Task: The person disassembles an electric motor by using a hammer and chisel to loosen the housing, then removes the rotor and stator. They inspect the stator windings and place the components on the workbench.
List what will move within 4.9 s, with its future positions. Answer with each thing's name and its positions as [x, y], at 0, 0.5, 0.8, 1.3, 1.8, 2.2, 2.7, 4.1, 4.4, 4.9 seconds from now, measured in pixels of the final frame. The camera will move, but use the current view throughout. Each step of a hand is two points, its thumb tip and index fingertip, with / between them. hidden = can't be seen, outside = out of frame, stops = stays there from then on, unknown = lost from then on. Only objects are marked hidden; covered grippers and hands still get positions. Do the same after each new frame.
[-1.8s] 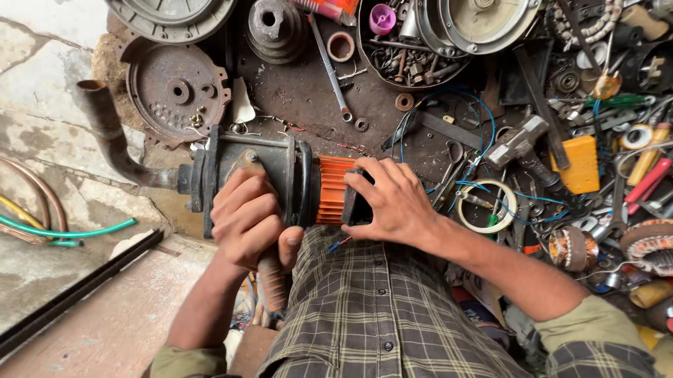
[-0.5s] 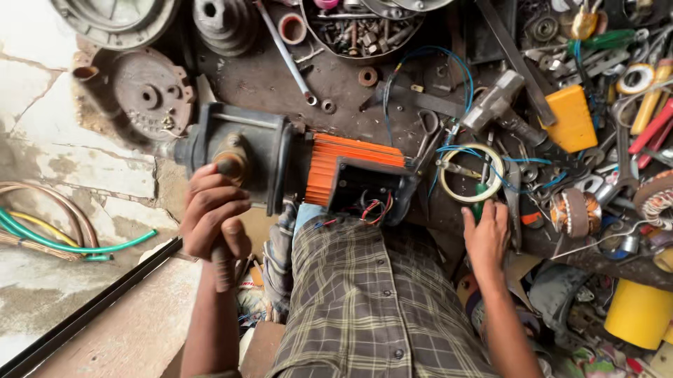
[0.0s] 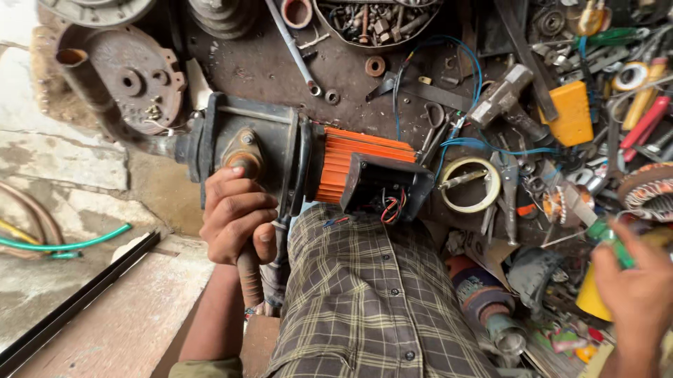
grey pump body with bent pipes and rotor: [252, 155] [238, 159] [239, 154] [239, 151] [239, 142] [235, 150] [232, 135] [244, 137] [255, 139] [265, 140]
orange finned stator housing with black terminal box: [364, 174] [352, 178] [348, 175] [347, 171] [344, 162] [341, 171] [336, 147] [337, 157] [346, 156] [364, 159]
green-handled screwdriver: [599, 231] [368, 146] [360, 140] [305, 127] [298, 82] [297, 103] [317, 94] [343, 139] [358, 146] [381, 149]
left hand: [268, 220]/[273, 206] [239, 198]/[241, 190] [236, 175]/[224, 172] [241, 172]/[225, 173] [237, 171]/[224, 172] [238, 182]/[233, 178] [242, 180]/[238, 175] [259, 167]/[249, 164] [274, 169]/[264, 166] [281, 172]/[270, 167]
right hand: [589, 242]/[599, 228] [391, 158]/[386, 137] [389, 162]/[381, 139] [372, 137]/[357, 129] [339, 112]/[331, 93] [342, 125]/[342, 100] [378, 83]/[371, 76] [403, 171]/[390, 143] [403, 180]/[400, 157] [400, 176]/[396, 152]

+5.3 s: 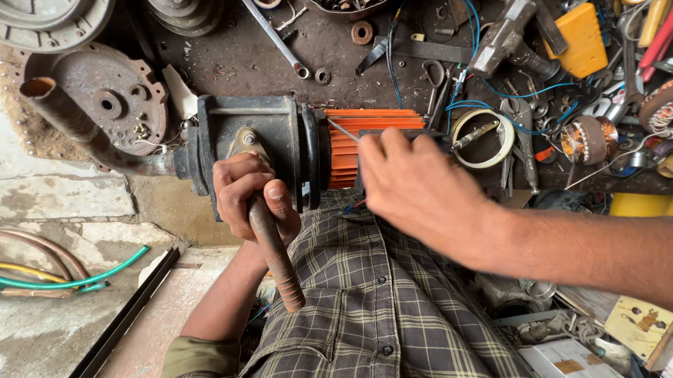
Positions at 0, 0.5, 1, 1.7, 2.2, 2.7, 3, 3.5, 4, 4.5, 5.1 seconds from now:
grey pump body with bent pipes and rotor: [252, 150] [248, 150] [249, 148] [250, 157] [244, 154] [236, 148] [234, 150] [233, 154] [230, 149] [218, 154] [222, 158]
orange finned stator housing with black terminal box: [355, 145] [349, 141] [374, 132] [345, 180] [339, 153] [343, 146] [370, 119] [323, 186] [333, 147] [353, 156] [366, 161]
green-handled screwdriver: [355, 139] [354, 138] [346, 140] [349, 133] [351, 128] [386, 148] [332, 127] [345, 127] [358, 127] [405, 134] [510, 97]
left hand: [278, 183]/[264, 176] [280, 185]/[265, 177] [291, 176]/[273, 177] [289, 180]/[270, 190] [282, 185]/[265, 189] [280, 184]/[264, 189] [268, 173]/[259, 186] [264, 170]/[256, 184] [259, 168]/[253, 185] [244, 168]/[243, 181] [231, 168]/[233, 182]
right hand: [403, 179]/[405, 164] [394, 189]/[394, 169] [381, 189]/[389, 175] [342, 141]/[344, 137] [379, 158]/[373, 140] [390, 161]/[365, 132] [344, 175]/[350, 175] [344, 158]/[349, 153] [369, 158]/[365, 148] [404, 154]/[386, 126] [495, 111]/[505, 88]

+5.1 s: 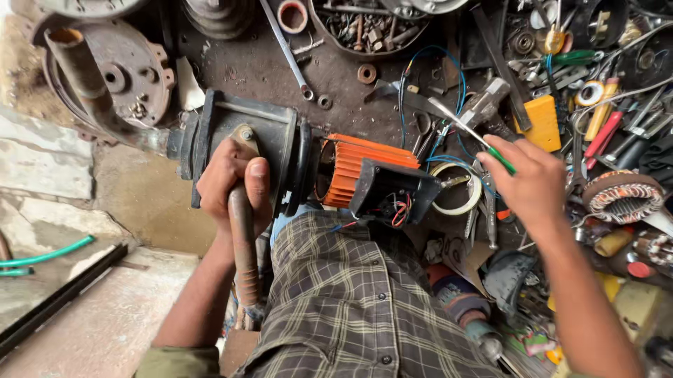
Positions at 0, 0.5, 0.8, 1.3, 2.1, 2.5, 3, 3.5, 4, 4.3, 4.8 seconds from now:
grey pump body with bent pipes and rotor: [248, 147] [251, 150] [250, 148] [228, 154] [212, 148] [225, 139] [231, 149] [235, 139] [232, 143] [224, 151] [220, 170]
orange finned stator housing with black terminal box: [370, 176] [378, 179] [378, 179] [351, 180] [413, 199] [454, 209] [457, 206] [452, 188] [464, 199] stops
left hand: [256, 156]/[252, 171] [240, 159]/[240, 173] [232, 156]/[233, 174] [213, 167]/[223, 177] [176, 157]/[199, 173] [175, 159]/[200, 176] [189, 161]/[205, 178] [195, 179]/[205, 188] [206, 169]/[218, 184] [189, 168]/[213, 187] [115, 182]/[164, 204]
right hand: [481, 155]/[492, 138] [446, 177]/[443, 165] [425, 203]/[434, 164] [369, 225]/[374, 156] [427, 243]/[450, 193] [471, 261]/[484, 207] [481, 253]/[490, 181] [471, 248]/[478, 173] [388, 196]/[400, 152] [379, 173]/[387, 162] [397, 153]/[409, 150]

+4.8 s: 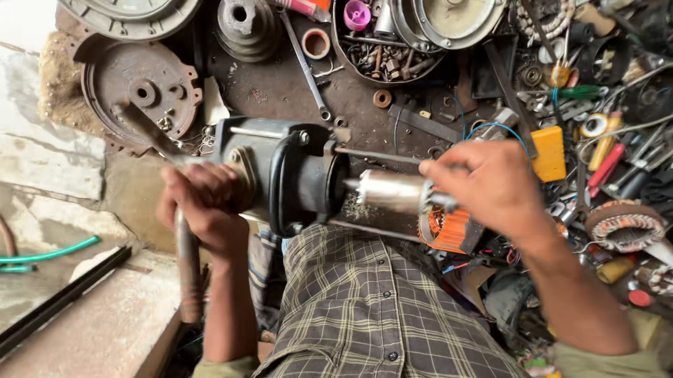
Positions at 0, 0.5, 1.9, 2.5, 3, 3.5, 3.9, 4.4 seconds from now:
grey pump body with bent pipes and rotor: [265, 170] [264, 185] [270, 174] [273, 171] [285, 162] [342, 133] [350, 132] [346, 147]
orange finned stator housing with black terminal box: [459, 229] [459, 229] [459, 229] [459, 229] [459, 229] [459, 229] [459, 229] [472, 223]
left hand: [169, 173]/[206, 197] [138, 240]/[185, 233] [145, 221]/[189, 227] [151, 218]/[194, 224] [181, 210]/[212, 218] [376, 153]/[350, 158] [374, 161]/[362, 156] [414, 226]/[410, 204]
right hand: [431, 170]/[440, 168] [324, 134]/[349, 106] [338, 184]/[354, 121] [374, 175]/[398, 107] [419, 160]/[448, 131] [534, 219]/[523, 205] [473, 259]/[514, 210] [476, 260]/[503, 196]

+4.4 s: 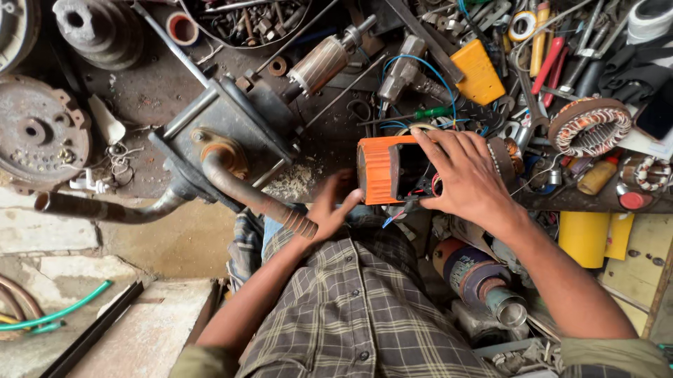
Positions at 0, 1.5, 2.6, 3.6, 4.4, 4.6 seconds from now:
orange finned stator housing with black terminal box: [400, 170] [340, 198] [354, 184] [356, 183] [353, 181] [374, 188]
left hand: [358, 193]/[352, 172] [293, 224]/[292, 206] [323, 234]/[301, 168] [326, 212]/[307, 184] [368, 228]/[327, 167] [381, 237]/[340, 173]
right hand: [423, 207]/[416, 130] [375, 219]/[394, 160] [385, 204]/[415, 168] [404, 213]/[418, 173] [395, 207]/[401, 152] [418, 225]/[430, 156]

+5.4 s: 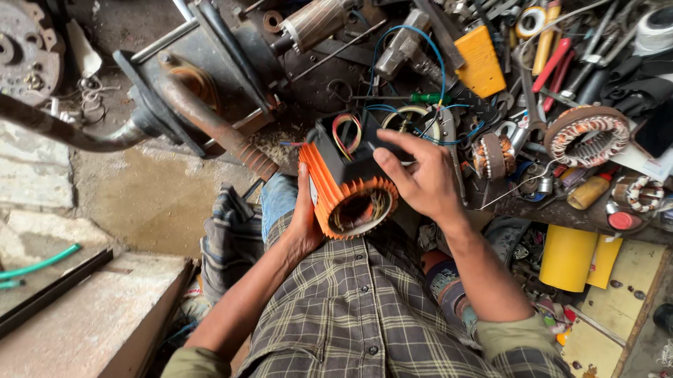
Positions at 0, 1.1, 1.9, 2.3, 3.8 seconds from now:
orange finned stator housing with black terminal box: [349, 181] [349, 175] [335, 143] [325, 164] [318, 172]
left hand: [298, 168]/[349, 176] [312, 177]/[356, 185] [352, 197]/[289, 136] [343, 221]/[280, 150] [328, 228]/[287, 151]
right hand: [377, 155]/[381, 134] [349, 124]/[357, 102] [355, 195]/[364, 119] [344, 215]/[353, 128] [318, 182]/[340, 171]

